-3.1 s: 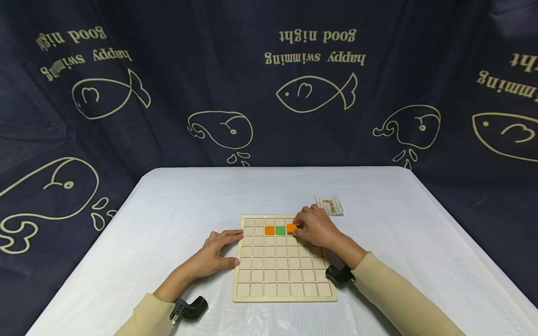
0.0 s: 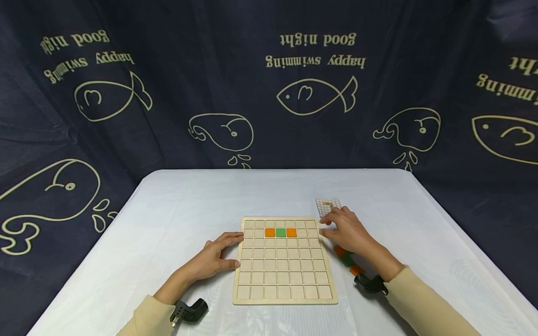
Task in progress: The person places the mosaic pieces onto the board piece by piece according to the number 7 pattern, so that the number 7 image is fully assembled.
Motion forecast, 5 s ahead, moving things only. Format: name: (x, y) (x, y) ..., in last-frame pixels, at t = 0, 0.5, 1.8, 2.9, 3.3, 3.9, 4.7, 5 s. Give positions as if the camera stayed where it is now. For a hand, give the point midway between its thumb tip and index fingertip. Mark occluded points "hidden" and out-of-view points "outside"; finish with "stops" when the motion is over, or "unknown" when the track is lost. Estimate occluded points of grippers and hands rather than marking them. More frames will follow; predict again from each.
right hand: (322, 229) (332, 233) (349, 246) (352, 251) (353, 251) (353, 251) (351, 248) (348, 245)

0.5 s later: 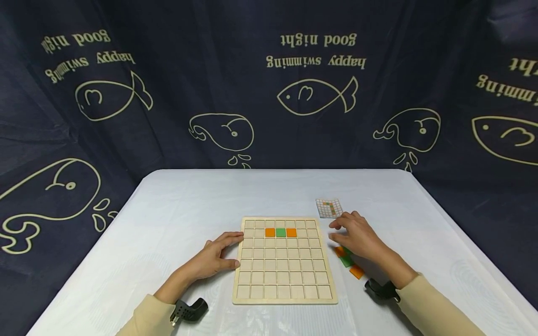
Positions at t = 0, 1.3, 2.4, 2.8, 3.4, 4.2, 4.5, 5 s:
green square tile: hidden (347, 248) (348, 248) (348, 248) (348, 248) (346, 244) (344, 243) (331, 238)
right hand: (332, 233) (349, 246) (352, 251) (353, 251) (353, 251) (351, 248) (348, 245) (337, 242)

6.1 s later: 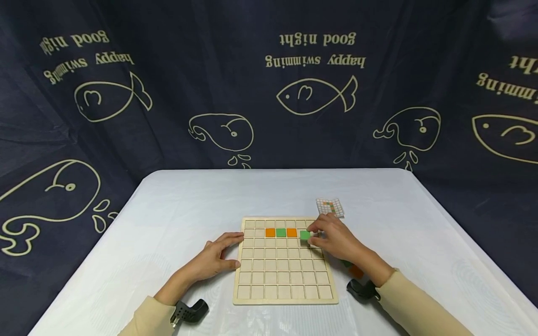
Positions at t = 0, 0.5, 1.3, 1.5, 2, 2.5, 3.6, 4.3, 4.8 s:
green square tile: (305, 235) (301, 237) (295, 240) stops
right hand: (309, 238) (304, 239) (298, 241) (297, 242) (296, 244) (295, 245) (295, 244) (303, 236) (314, 235)

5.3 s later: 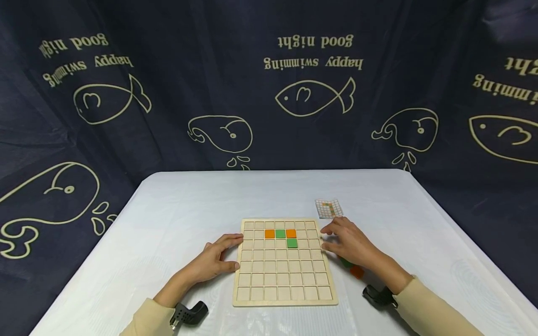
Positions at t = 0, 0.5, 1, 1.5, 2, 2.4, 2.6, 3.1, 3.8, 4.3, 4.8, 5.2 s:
orange square tile: hidden hidden (338, 252) (340, 253) (340, 253) (340, 252) (340, 252) (340, 251) (340, 249) (337, 247) (330, 248) (324, 248)
right hand: (323, 241) (328, 246) (333, 254) (338, 255) (341, 254) (343, 253) (342, 253) (343, 253) (343, 252) (341, 250) (334, 251) (328, 252)

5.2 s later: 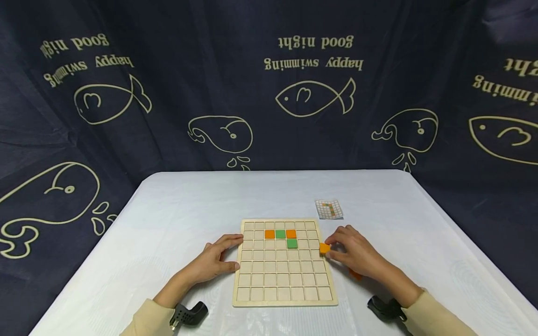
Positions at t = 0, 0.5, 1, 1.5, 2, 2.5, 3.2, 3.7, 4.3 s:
orange square tile: (324, 248) (314, 247) (306, 248) (298, 250) (293, 252) stops
right hand: (328, 252) (317, 251) (308, 251) (300, 254) (295, 256) (295, 257) (295, 258) (295, 258) (301, 253)

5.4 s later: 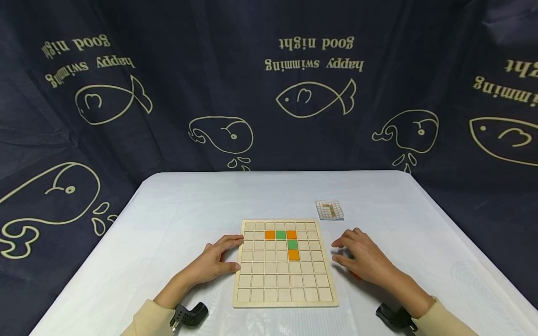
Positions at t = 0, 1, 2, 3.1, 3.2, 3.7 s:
right hand: (334, 254) (353, 264) (353, 262) (355, 262) stops

